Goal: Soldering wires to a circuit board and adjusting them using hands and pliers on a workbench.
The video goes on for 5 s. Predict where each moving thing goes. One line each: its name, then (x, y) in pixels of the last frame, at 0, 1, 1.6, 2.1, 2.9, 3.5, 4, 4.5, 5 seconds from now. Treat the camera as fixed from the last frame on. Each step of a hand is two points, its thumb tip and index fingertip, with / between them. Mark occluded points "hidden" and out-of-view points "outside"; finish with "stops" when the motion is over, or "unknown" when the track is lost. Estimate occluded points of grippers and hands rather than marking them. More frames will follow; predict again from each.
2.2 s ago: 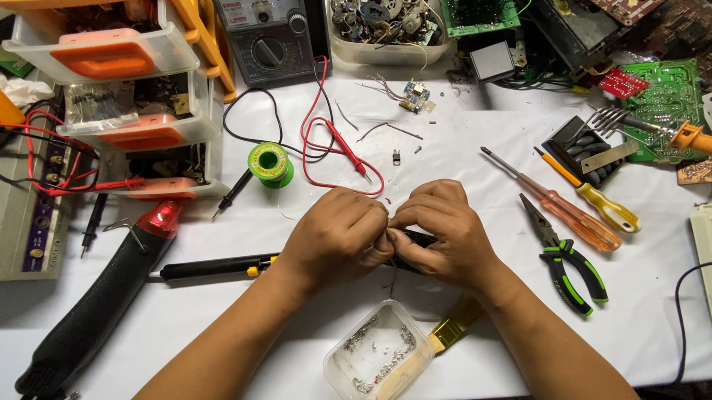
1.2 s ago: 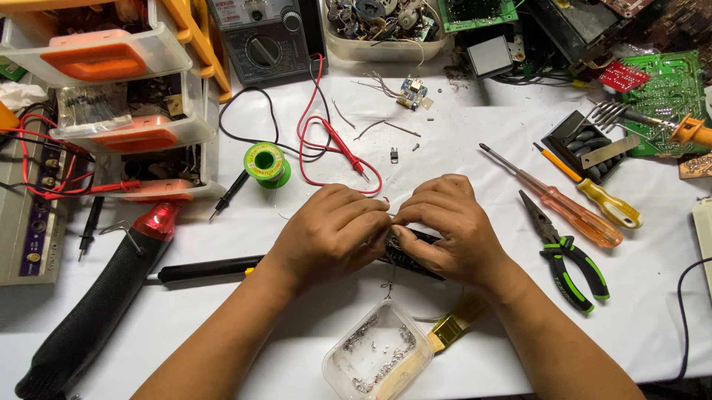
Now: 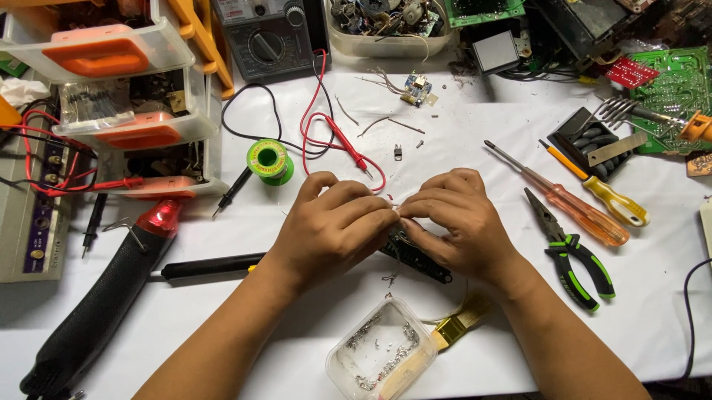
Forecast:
dark green circuit board: (409, 251) (401, 242) (425, 259) stops
white wires with potentiometer: (395, 219) (393, 225) (403, 219) (421, 196) (431, 203) stops
left hand: (393, 211)/(391, 215) (350, 197)/(356, 197) (434, 154)/(455, 110) (424, 210)/(426, 173) (424, 201)/(429, 192) (423, 201)/(430, 193) (421, 198)/(426, 188) (422, 199)/(429, 191) (419, 195)/(418, 189)
right hand: (400, 216)/(399, 216) (409, 212)/(411, 217) (410, 207)/(413, 205) (424, 189)/(424, 181) (440, 185)/(439, 187) (441, 192)/(432, 210) (436, 187)/(437, 190) (439, 185)/(434, 203) (447, 185)/(440, 187)

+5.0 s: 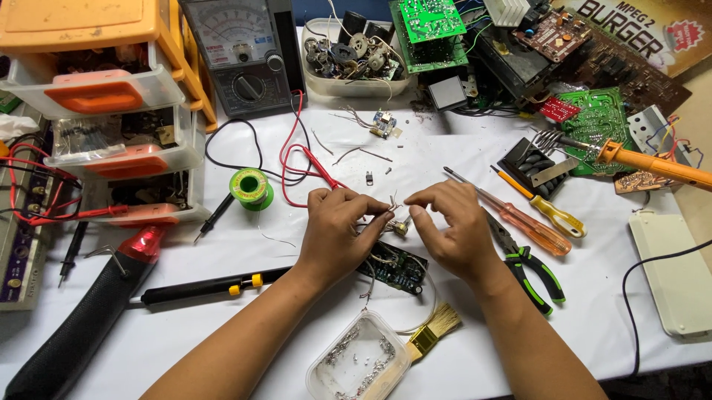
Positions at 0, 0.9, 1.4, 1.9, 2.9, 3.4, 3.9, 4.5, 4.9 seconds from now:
dark green circuit board: (393, 267) (393, 267) (393, 267) (365, 259) (362, 253) (362, 247) (362, 250) stops
white wires with potentiometer: (398, 223) (397, 224) (388, 217) (376, 237) (380, 227) (376, 224) (364, 228) (361, 235) (359, 235)
left hand: (388, 215)/(387, 209) (390, 215)/(390, 210) (387, 215)/(384, 211) (317, 233)/(323, 214) (339, 258)/(336, 208) (348, 237)/(349, 222) (349, 238)/(347, 232) (351, 245)/(349, 240) (350, 244)/(348, 241)
right hand: (411, 205)/(406, 207) (400, 204)/(397, 208) (388, 212)/(386, 203) (380, 218)/(377, 211) (366, 225)/(361, 217) (368, 223)/(365, 221) (360, 232)/(357, 227) (356, 239)/(359, 237) (357, 238)/(360, 237)

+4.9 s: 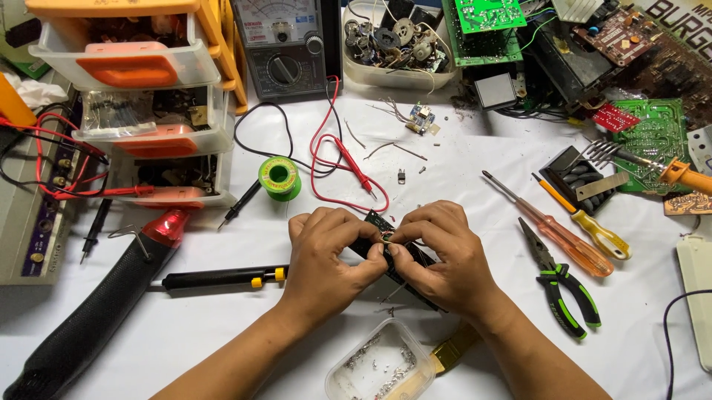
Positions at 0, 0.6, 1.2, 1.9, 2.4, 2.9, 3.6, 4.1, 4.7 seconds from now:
white wires with potentiometer: (392, 239) (410, 233) (410, 232) (404, 235) (404, 235) (404, 236) (399, 236) stops
left hand: (381, 248)/(379, 244) (383, 254)/(373, 205) (385, 263)/(384, 221) (389, 267)/(386, 224) (392, 269)/(388, 224) (395, 272)/(392, 226) (392, 271)/(390, 226) stops
right hand: (390, 242)/(393, 241) (407, 228)/(407, 226) (406, 233)/(407, 232) stops

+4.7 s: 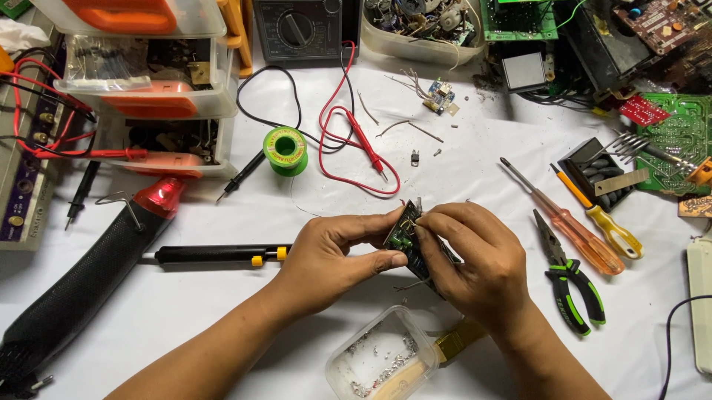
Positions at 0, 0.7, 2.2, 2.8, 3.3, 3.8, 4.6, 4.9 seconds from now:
dark green circuit board: (414, 248) (414, 249) (422, 250) (419, 252) (440, 244) (442, 217) (454, 212) (454, 214)
white wires with potentiometer: (416, 226) (416, 226) (429, 224) (426, 226) (428, 209) hidden hidden hidden
left hand: (401, 260)/(406, 212) (402, 261)/(404, 209) (407, 258)/(407, 209) (409, 266)/(411, 215) (438, 271)/(447, 220) (475, 255)/(470, 184) (476, 242)/(470, 195) (472, 244)/(470, 197)
right hand: (424, 225)/(424, 225) (421, 222)/(417, 224) (434, 225)/(428, 226) (431, 225)/(426, 229) (452, 223)/(455, 225) (469, 204)/(465, 201) (479, 200)/(478, 201) (478, 202)/(476, 202)

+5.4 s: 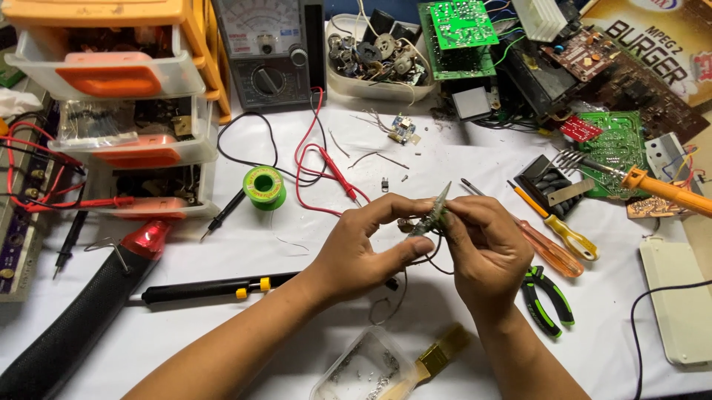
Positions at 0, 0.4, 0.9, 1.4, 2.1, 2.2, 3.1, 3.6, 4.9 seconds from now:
dark green circuit board: (428, 224) (406, 228) (402, 229) (403, 234) (399, 234) (399, 234) (403, 235) (414, 226) (421, 219)
left hand: (433, 245)/(433, 208) (393, 206)/(416, 212) (390, 203)/(416, 205) (395, 210)/(411, 206) (388, 200)/(407, 212) (384, 202)/(401, 213) (405, 208)/(419, 211) (413, 215)/(423, 208) (419, 215)/(427, 204)
right hand: (444, 212)/(447, 204) (437, 216)/(440, 202) (429, 209)/(431, 197) (436, 214)/(434, 198) (431, 221)/(424, 215) (435, 219)/(429, 215) (429, 211)/(429, 210) (440, 205)/(436, 204) (436, 203)/(437, 204)

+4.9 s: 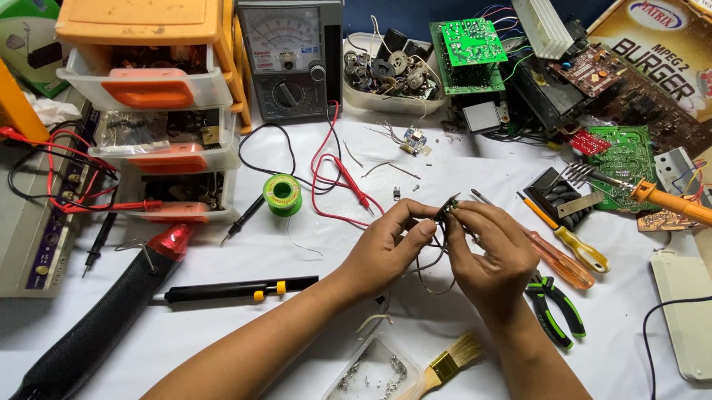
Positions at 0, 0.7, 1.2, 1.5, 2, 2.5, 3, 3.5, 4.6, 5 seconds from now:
dark green circuit board: (434, 226) (424, 237) (420, 239) (412, 237) (406, 227) (409, 232) (412, 272) (387, 259) stops
white wires with potentiometer: (436, 253) (442, 254) (441, 254) (450, 235) (457, 231) (461, 227) (444, 244) (435, 196) (397, 235) (394, 235)
left hand: (432, 222)/(439, 212) (425, 215)/(435, 219) (424, 214)/(435, 222) (417, 208)/(431, 224) (402, 200)/(411, 195) (416, 231)/(404, 191) (415, 250)/(425, 212) (421, 200)/(441, 174) (388, 250)/(395, 242) (387, 250)/(395, 241)
right hand: (448, 210)/(449, 212) (451, 209)/(449, 210) (451, 209)/(452, 211) (461, 208)/(456, 213) (467, 204)/(468, 197) (470, 206)/(468, 190) (440, 228)/(441, 215) (448, 198)/(446, 184) (405, 244)/(404, 252) (408, 245)/(410, 263)

